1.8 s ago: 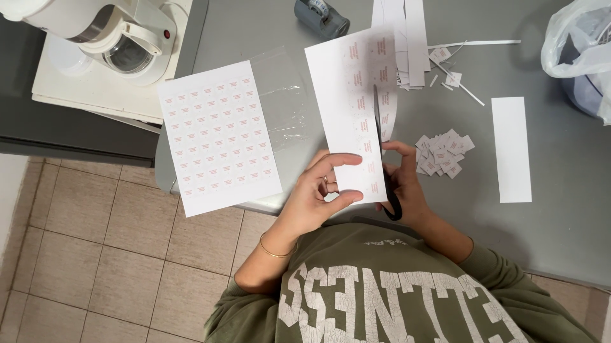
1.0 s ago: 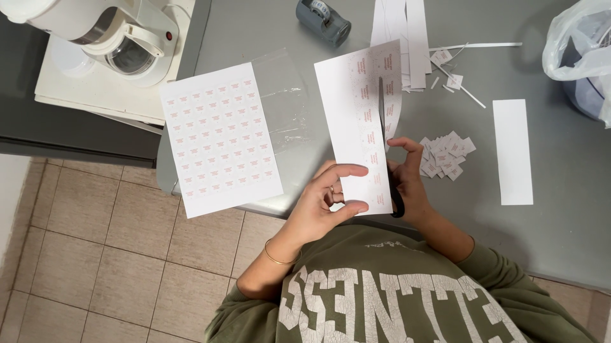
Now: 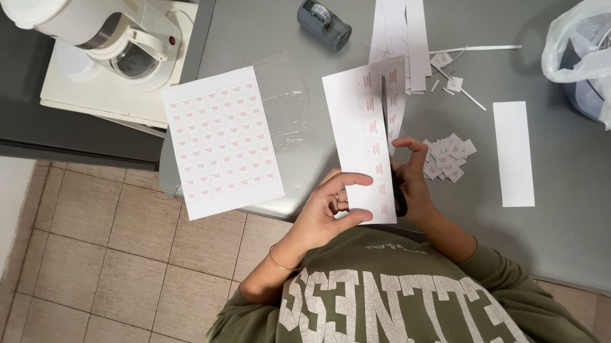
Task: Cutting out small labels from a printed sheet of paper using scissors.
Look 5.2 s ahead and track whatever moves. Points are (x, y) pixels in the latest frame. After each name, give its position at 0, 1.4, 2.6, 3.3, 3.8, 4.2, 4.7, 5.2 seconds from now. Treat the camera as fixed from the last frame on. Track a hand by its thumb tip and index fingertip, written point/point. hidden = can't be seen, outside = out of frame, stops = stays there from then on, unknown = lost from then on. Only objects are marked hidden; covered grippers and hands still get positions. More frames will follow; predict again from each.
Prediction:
black-handled scissors: (390, 151) (397, 134) (431, 86) (417, 127) (373, 182) (360, 172) stops
paper strip with red printed labels: (364, 141) (323, 122) (371, 171) (362, 115) (302, 71) (322, 73) stops
left hand: (369, 218)/(372, 184) (352, 182)/(343, 154) (340, 205)/(337, 201) (346, 170)/(343, 162) (316, 135)/(312, 128) (332, 141)/(328, 134) stops
right hand: (375, 180)/(397, 147) (364, 177)/(372, 152) (406, 130)/(421, 99) (378, 157)/(399, 136) (379, 218)/(370, 194) (359, 212)/(353, 190) stops

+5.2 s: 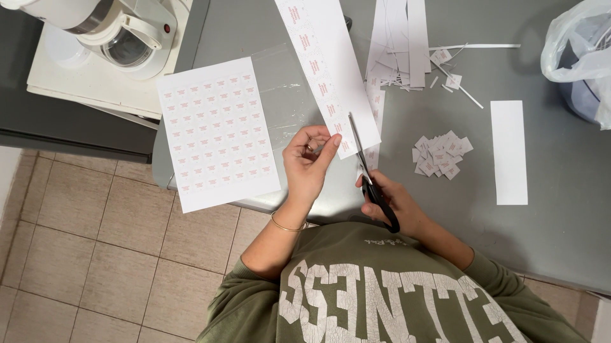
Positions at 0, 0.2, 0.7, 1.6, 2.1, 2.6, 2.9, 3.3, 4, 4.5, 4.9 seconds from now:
black-handled scissors: (365, 171) (365, 169) (365, 168) (372, 172) (371, 171) (374, 174) (375, 164) stops
paper strip with red printed labels: (326, 71) (325, 71) (326, 71) (340, 86) (340, 86) (348, 91) (351, 96) (353, 97) (364, 111) (356, 114) (356, 121)
left hand: (337, 139)/(334, 132) (338, 139)/(334, 132) (339, 139)/(335, 133) (356, 157)/(344, 123) (356, 159)/(344, 124) (360, 165)/(348, 129) (364, 170)/(354, 134) (365, 171)/(356, 134) (373, 185)/(366, 147) (354, 132)/(352, 114) (354, 136)/(351, 114)
right hand: (360, 210)/(358, 188) (359, 207)/(359, 188) (358, 206)/(362, 191) (363, 209)/(366, 191) (361, 209)/(367, 194) (364, 202)/(376, 159) (364, 197)/(373, 149) (361, 195)/(373, 151) (374, 201)/(381, 147) (366, 196)/(376, 149) (365, 198)/(374, 154)

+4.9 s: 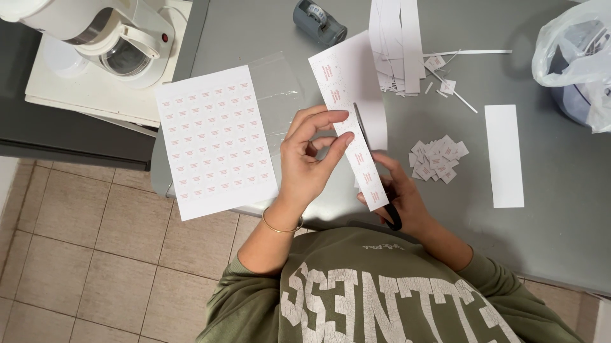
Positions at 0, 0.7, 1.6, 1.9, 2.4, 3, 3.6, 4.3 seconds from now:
black-handled scissors: (373, 164) (378, 160) (382, 155) (387, 152) (385, 147) (441, 113) (392, 115) (396, 110)
paper strip with red printed labels: (350, 124) (362, 140) (371, 157) (376, 161) (376, 161) (337, 166) (323, 89) (325, 86)
left hand: (349, 138)/(346, 116) (360, 150)/(359, 124) (371, 164)/(370, 140) (375, 168)/(376, 146) (375, 168)/(376, 145) (349, 150)/(351, 136) (367, 74)/(371, 80) (374, 75)/(370, 85)
right hand: (362, 199)/(370, 156) (365, 193)/(368, 174) (366, 185)/(369, 174) (369, 184)/(371, 170) (372, 177)/(373, 163) (394, 140)/(412, 119) (388, 141)/(380, 133) (389, 133)/(383, 129)

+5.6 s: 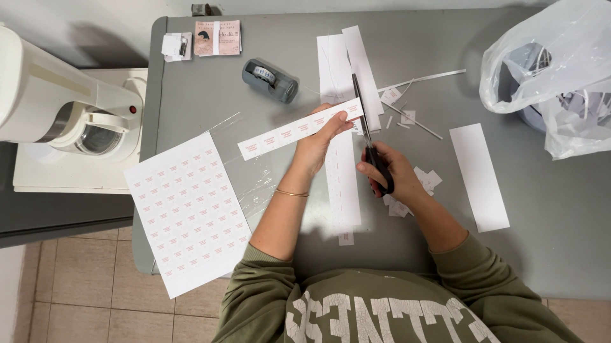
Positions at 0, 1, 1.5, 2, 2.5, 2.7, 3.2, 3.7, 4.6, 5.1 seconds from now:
black-handled scissors: (368, 136) (364, 174) (387, 227) (390, 225) (391, 224) (392, 225) (392, 224) (445, 190) (386, 226) (385, 226)
paper strip with red printed labels: (301, 130) (299, 147) (328, 206) (336, 208) (338, 208) (340, 207) (341, 208) (356, 210) (336, 209) (340, 216)
left hand: (343, 113)/(345, 120) (319, 143)/(327, 141) (351, 200)/(354, 206) (358, 205)/(359, 209) (359, 203)/(360, 209) (359, 203)/(361, 208) (362, 203)/(365, 206) (372, 215)/(379, 205) (349, 207)/(361, 217) (350, 216)/(360, 211)
right hand: (357, 164)/(364, 164) (362, 205)/(358, 190) (383, 262)/(379, 243) (385, 258)/(382, 243) (386, 255)/(384, 243) (387, 254)/(385, 245) (382, 255)/(386, 250) (405, 209)/(418, 194) (385, 260)/(383, 247) (388, 259)/(387, 248)

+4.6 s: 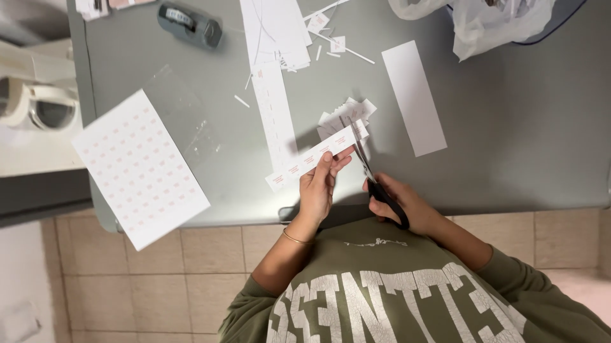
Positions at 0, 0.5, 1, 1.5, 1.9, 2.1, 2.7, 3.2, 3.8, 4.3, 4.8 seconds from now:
black-handled scissors: (368, 170) (367, 170) (366, 169) (387, 126) (385, 134) (367, 175) (365, 169) (365, 169) (377, 143) (396, 124) (366, 174)
paper strip with red printed labels: (311, 159) (319, 166) (319, 165) (327, 174) (321, 162) (316, 158) (324, 158) (325, 159) (327, 165) (333, 167) (328, 155)
left hand: (325, 155)/(340, 164) (330, 164)/(340, 157) (330, 164)/(341, 164) (341, 172)/(349, 167) (326, 165)/(333, 161) (322, 156)/(330, 150) (330, 158)/(337, 155) (332, 159)/(340, 154) (338, 162)/(347, 163) (338, 169)/(344, 163) (334, 155)/(340, 149)
right hand: (368, 205)/(368, 191) (372, 203)/(372, 192) (370, 203)/(374, 194) (367, 166)/(369, 149) (375, 167)/(375, 150) (370, 207)/(366, 193) (366, 200)/(367, 190) (366, 201)/(369, 193) (368, 176)/(367, 169) (375, 156)/(380, 136) (369, 210)/(367, 193)

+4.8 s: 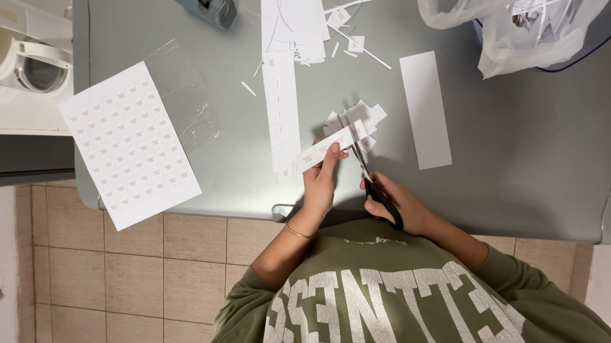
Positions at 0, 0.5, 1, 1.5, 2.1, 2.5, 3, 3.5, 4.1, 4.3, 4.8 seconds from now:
black-handled scissors: (365, 170) (363, 167) (364, 167) (385, 122) (370, 169) (363, 169) (363, 167) (363, 167) (394, 126) (398, 121) (368, 172)
paper strip with red printed labels: (330, 146) (334, 149) (332, 151) (341, 164) (329, 141) (339, 145) (339, 145) (339, 145) (352, 162) (354, 155) (345, 135)
left hand: (336, 146)/(342, 141) (339, 147)/(346, 143) (340, 148)/(347, 143) (351, 165)/(356, 159) (317, 150)/(326, 143) (329, 152)/(337, 151) (331, 153)/(340, 152) (331, 152)/(340, 152) (349, 165)/(356, 165) (342, 163)/(343, 172) (335, 146)/(340, 150)
right hand: (364, 205)/(364, 189) (362, 199)/(364, 189) (361, 201)/(365, 192) (361, 162)/(368, 141) (375, 199)/(364, 183) (361, 202)/(361, 189) (362, 200)/(363, 188) (361, 199)/(364, 191) (367, 161)/(374, 142) (371, 156)/(380, 138) (368, 201)/(364, 187)

